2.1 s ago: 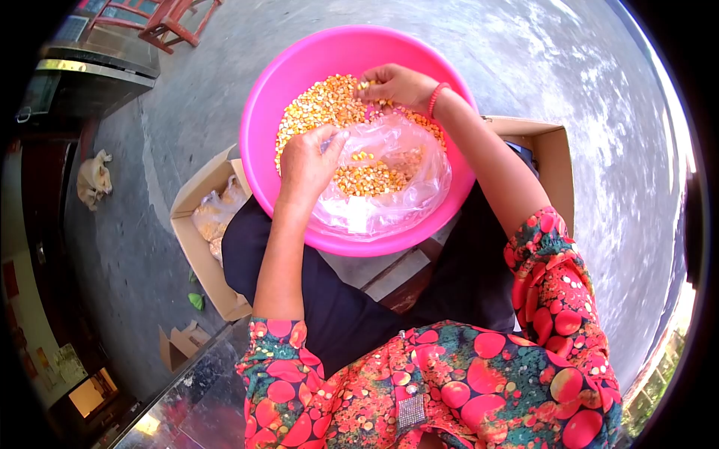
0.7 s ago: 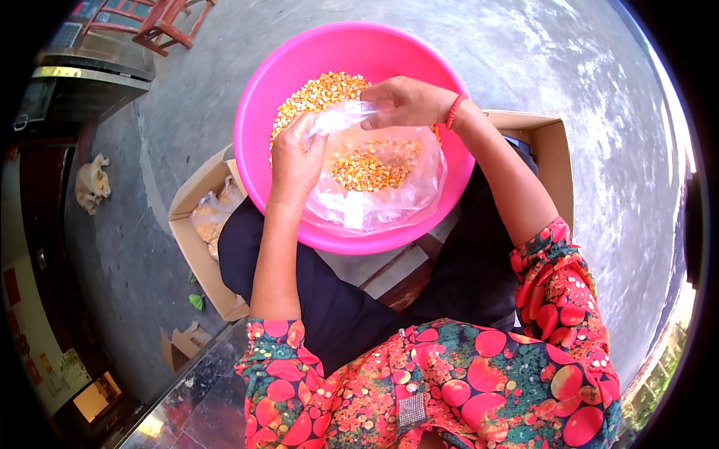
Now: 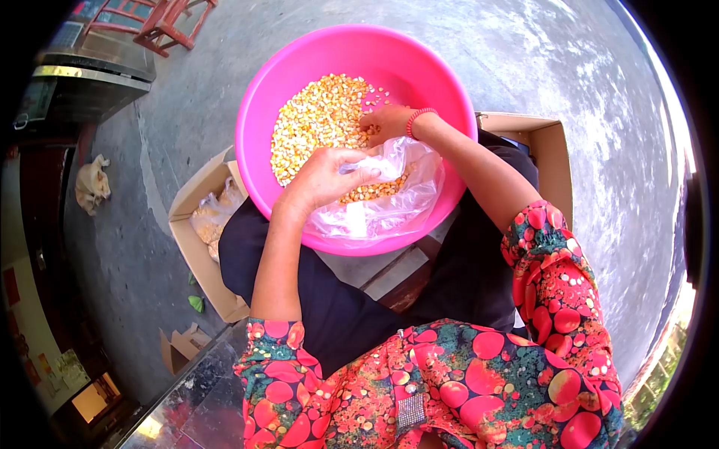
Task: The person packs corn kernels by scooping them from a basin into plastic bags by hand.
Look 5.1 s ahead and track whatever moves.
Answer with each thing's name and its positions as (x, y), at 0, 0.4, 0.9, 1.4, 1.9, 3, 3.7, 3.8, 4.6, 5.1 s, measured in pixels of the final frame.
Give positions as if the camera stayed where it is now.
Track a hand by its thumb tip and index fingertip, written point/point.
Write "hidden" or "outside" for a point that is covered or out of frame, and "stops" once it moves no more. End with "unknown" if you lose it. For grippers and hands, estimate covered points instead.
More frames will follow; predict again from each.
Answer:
clear plastic bag of corn kernels: (376, 191) (377, 183) (373, 188) (377, 189) (378, 188) (377, 186) (375, 189) (376, 187) (369, 178) (359, 166)
left hand: (376, 176)/(372, 161) (360, 153)/(355, 147) (343, 140)/(335, 134) (366, 170)/(367, 162) (364, 168)/(363, 163) (361, 165)/(359, 158) (363, 169)/(363, 164) (362, 167)/(363, 161) (331, 131)/(323, 124) (296, 111)/(292, 104)
right hand: (372, 145)/(364, 133) (358, 96)/(359, 103) (361, 166)/(351, 172) (366, 108)/(360, 94) (346, 129)/(345, 135) (363, 99)/(357, 106) (352, 142)/(353, 139) (344, 128)/(346, 133) (351, 142)/(348, 149) (388, 125)/(383, 108)

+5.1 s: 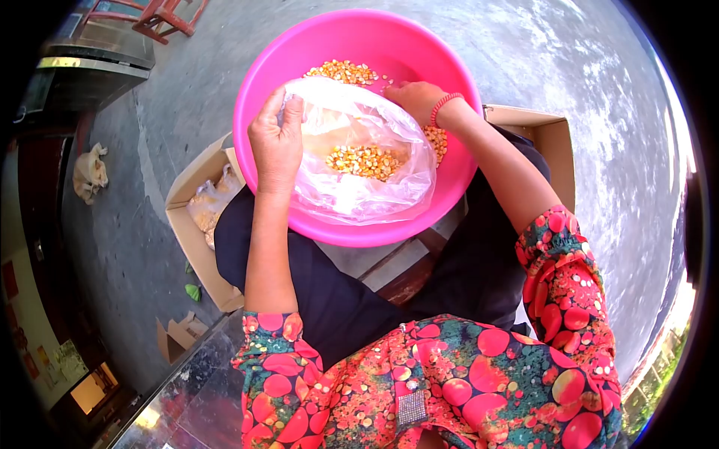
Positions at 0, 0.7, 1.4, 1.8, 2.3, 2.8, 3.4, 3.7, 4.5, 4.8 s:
clear plastic bag of corn kernels: (362, 154) (364, 151) (364, 152) (363, 146) (348, 128) (340, 89) (348, 113) (338, 103) (352, 99) (349, 98)
left hand: (297, 96)/(293, 89) (336, 114)/(325, 73) (317, 106)/(319, 73) (316, 104)/(313, 71) (355, 199)/(350, 173) (324, 151)/(342, 132) (346, 164)/(357, 153) (332, 104)/(324, 79) (343, 133)/(328, 70) (335, 93)/(327, 71)
right hand: (392, 113)/(387, 96) (375, 70)/(369, 74) (363, 91)/(359, 53) (377, 88)/(379, 81) (372, 59)/(370, 47) (391, 25)/(384, 14) (356, 73)/(344, 42) (349, 76)/(326, 46) (390, 97)/(365, 58) (374, 115)/(360, 110)

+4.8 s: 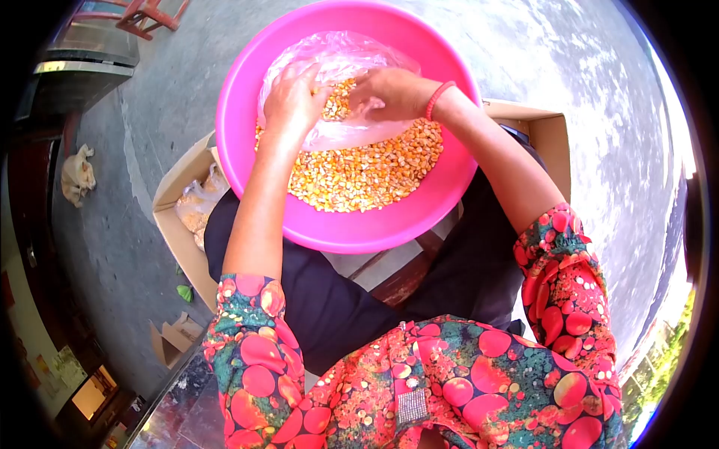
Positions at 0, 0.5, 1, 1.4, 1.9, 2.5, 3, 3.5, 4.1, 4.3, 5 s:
left hand: (326, 89)/(317, 64) (303, 69)/(304, 62) (341, 91)/(324, 53) (323, 84)/(324, 69) (339, 120)/(334, 74) (343, 128)/(340, 72) (339, 126)/(336, 73) (330, 110)/(330, 70) (332, 118)/(332, 76) (331, 119)/(331, 77) (327, 107)/(325, 74)
right hand: (368, 111)/(352, 107) (357, 107)/(355, 108) (377, 79)/(364, 62) (378, 178)/(373, 183) (390, 187)/(389, 177) (357, 147)/(338, 137) (375, 190)/(363, 189) (373, 199)/(366, 190) (345, 122)/(333, 119) (361, 80)/(347, 68) (379, 200)/(370, 194)

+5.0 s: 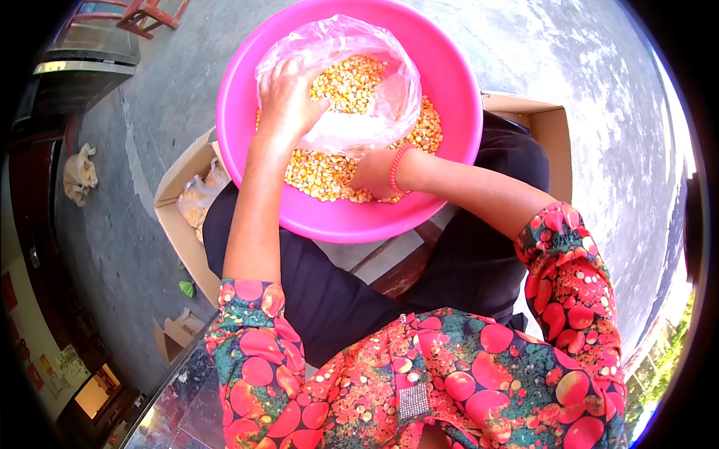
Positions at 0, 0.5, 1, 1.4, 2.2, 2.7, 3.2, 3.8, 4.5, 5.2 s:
left hand: (326, 99)/(323, 67) (324, 107)/(324, 69) (324, 95)/(323, 65) (333, 116)/(338, 108) (331, 97)/(329, 68) (331, 113)/(329, 59) (326, 104)/(322, 47) (322, 90)/(331, 49) (332, 118)/(341, 105) (334, 132)/(339, 127)
right hand: (379, 191)/(370, 186) (352, 171)/(350, 175) (367, 86)/(363, 83) (386, 97)/(377, 86) (371, 103)/(365, 101) (358, 85)/(346, 82) (353, 152)/(330, 140) (354, 191)/(345, 185) (360, 198)/(363, 199) (381, 101)/(370, 92)

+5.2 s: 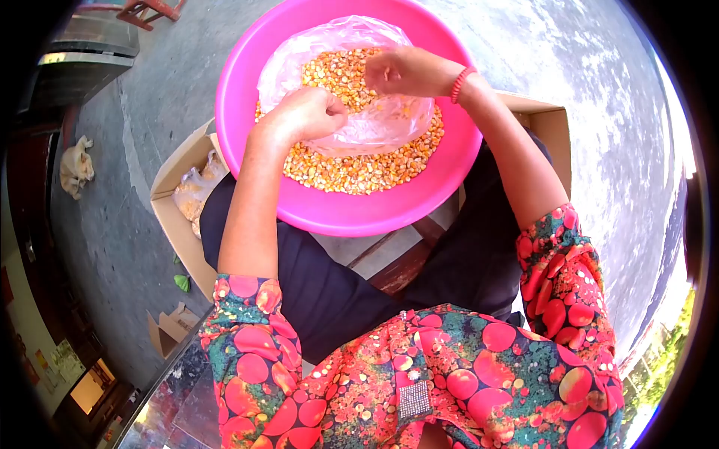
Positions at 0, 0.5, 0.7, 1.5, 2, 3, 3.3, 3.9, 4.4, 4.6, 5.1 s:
clear plastic bag of corn kernels: (346, 84) (338, 74) (340, 79) (349, 87) (351, 90) (339, 59) (336, 47) (353, 43) (350, 42) (350, 43) (358, 73)
left hand: (336, 125)/(340, 120) (322, 120)/(334, 116) (321, 122)/(336, 122) (313, 49)/(303, 4) (291, 69)/(286, 54) (276, 40)/(280, 30) (315, 52)/(316, 50) (325, 58)/(321, 57) (303, 51)/(287, 45) (301, 52)/(291, 50) (303, 49)/(295, 47)
right hand: (384, 95)/(373, 85) (383, 57)/(381, 51) (388, 74)/(386, 70) (370, 96)/(374, 96) (392, 128)/(373, 116) (393, 35)/(389, 29) (407, 54)/(400, 49) (361, 169)/(354, 164) (346, 187)/(348, 191) (327, 156)/(325, 167) (352, 59)/(341, 45)

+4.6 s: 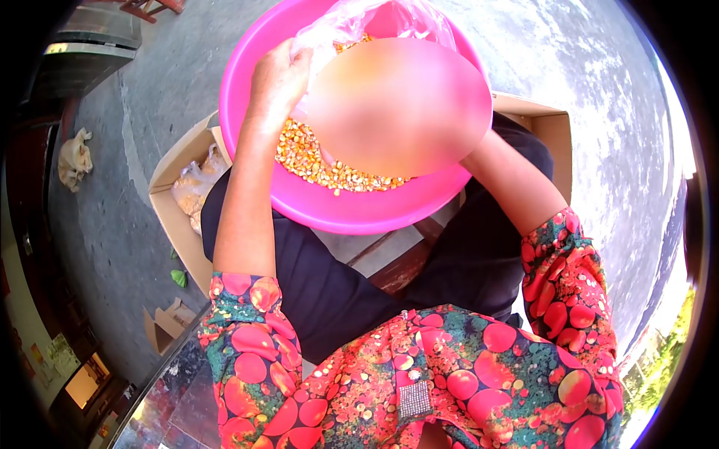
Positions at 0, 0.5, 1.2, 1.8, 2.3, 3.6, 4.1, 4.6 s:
clear plastic bag of corn kernels: (359, 39) (366, 70) (377, 65) (369, 66) (362, 76) (369, 72) (369, 69) (368, 80)
left hand: (310, 46)/(299, 44) (312, 43)/(303, 41) (349, 61)/(359, 55) (313, 64)/(308, 21) (312, 66)/(309, 23) (313, 70)/(313, 21) (314, 72)/(315, 27) (320, 74)/(317, 28)
right hand: (335, 151)/(332, 163) (361, 55)/(351, 40) (351, 161)/(333, 142) (340, 186)/(340, 188) (333, 61)/(325, 53) (367, 184)/(358, 177) (346, 178)/(346, 180) (372, 75)/(365, 71)

